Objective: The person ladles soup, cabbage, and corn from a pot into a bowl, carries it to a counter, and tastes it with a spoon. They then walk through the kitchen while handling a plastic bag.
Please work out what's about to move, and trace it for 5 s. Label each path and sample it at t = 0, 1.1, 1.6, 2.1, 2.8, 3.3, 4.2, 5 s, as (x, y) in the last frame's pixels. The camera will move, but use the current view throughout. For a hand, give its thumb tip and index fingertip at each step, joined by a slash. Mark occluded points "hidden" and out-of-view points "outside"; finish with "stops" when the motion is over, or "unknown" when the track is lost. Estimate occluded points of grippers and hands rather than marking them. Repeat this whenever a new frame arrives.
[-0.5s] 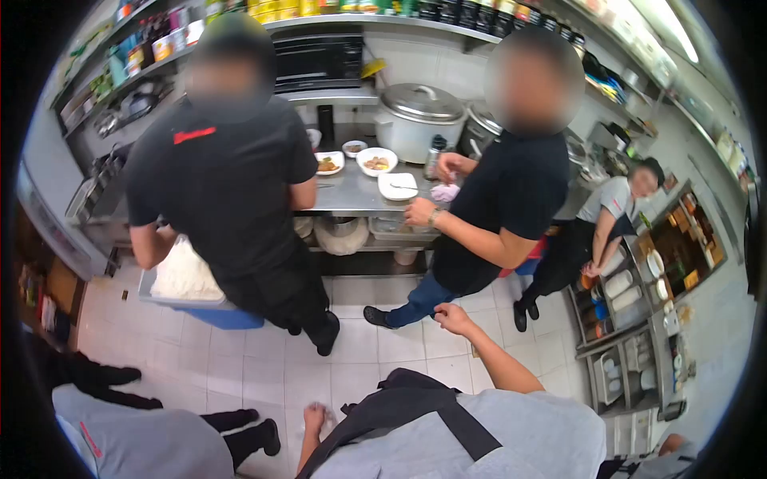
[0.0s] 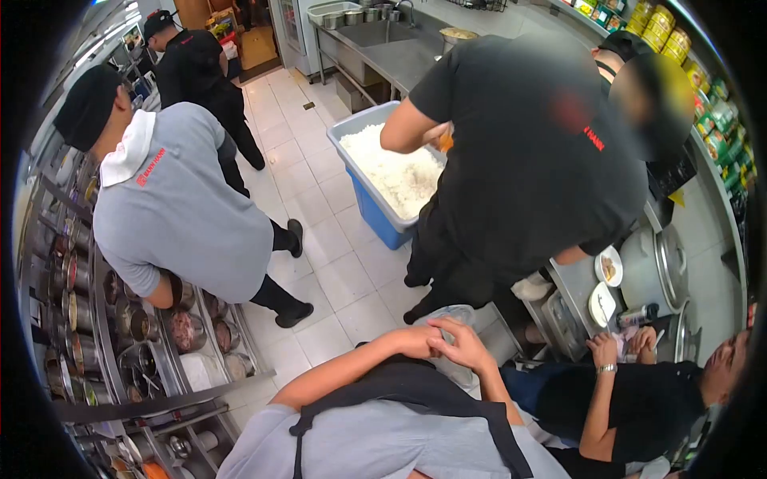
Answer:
clear plastic bag: (455, 341) (287, 148) (227, 102) (245, 59) (248, 46) (263, 22) (212, 35) (160, 65)
left hand: (436, 354)/(433, 353) (278, 135)/(281, 142) (197, 107)/(198, 106) (223, 60)/(229, 60) (231, 49)/(233, 50) (250, 23)/(251, 24) (205, 40)/(207, 41) (155, 70)/(157, 70)
right hand: (431, 340)/(433, 322) (296, 137)/(300, 144) (234, 95)/(231, 99) (253, 61)/(253, 62) (254, 44)/(252, 47) (264, 27)/(263, 29) (212, 36)/(212, 38) (159, 64)/(159, 66)

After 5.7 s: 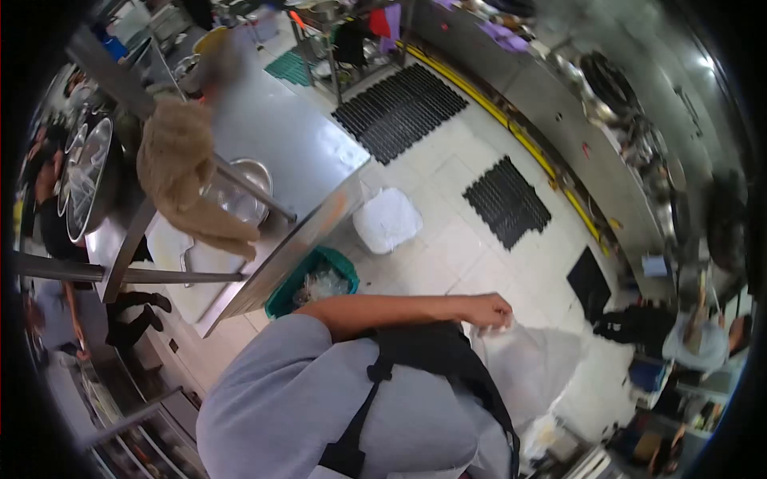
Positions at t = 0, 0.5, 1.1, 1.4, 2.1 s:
clear plastic bag: (525, 369) (545, 147) (478, 60) (431, 42) (397, 78)
left hand: (507, 321)/(505, 328) (512, 148)/(515, 151) (442, 57)/(446, 62) (409, 53)/(410, 55) (374, 91)/(376, 91)
right hand: (515, 332)/(511, 330) (478, 139)/(475, 142) (438, 61)/(437, 64) (419, 41)/(418, 44) (374, 77)/(377, 79)

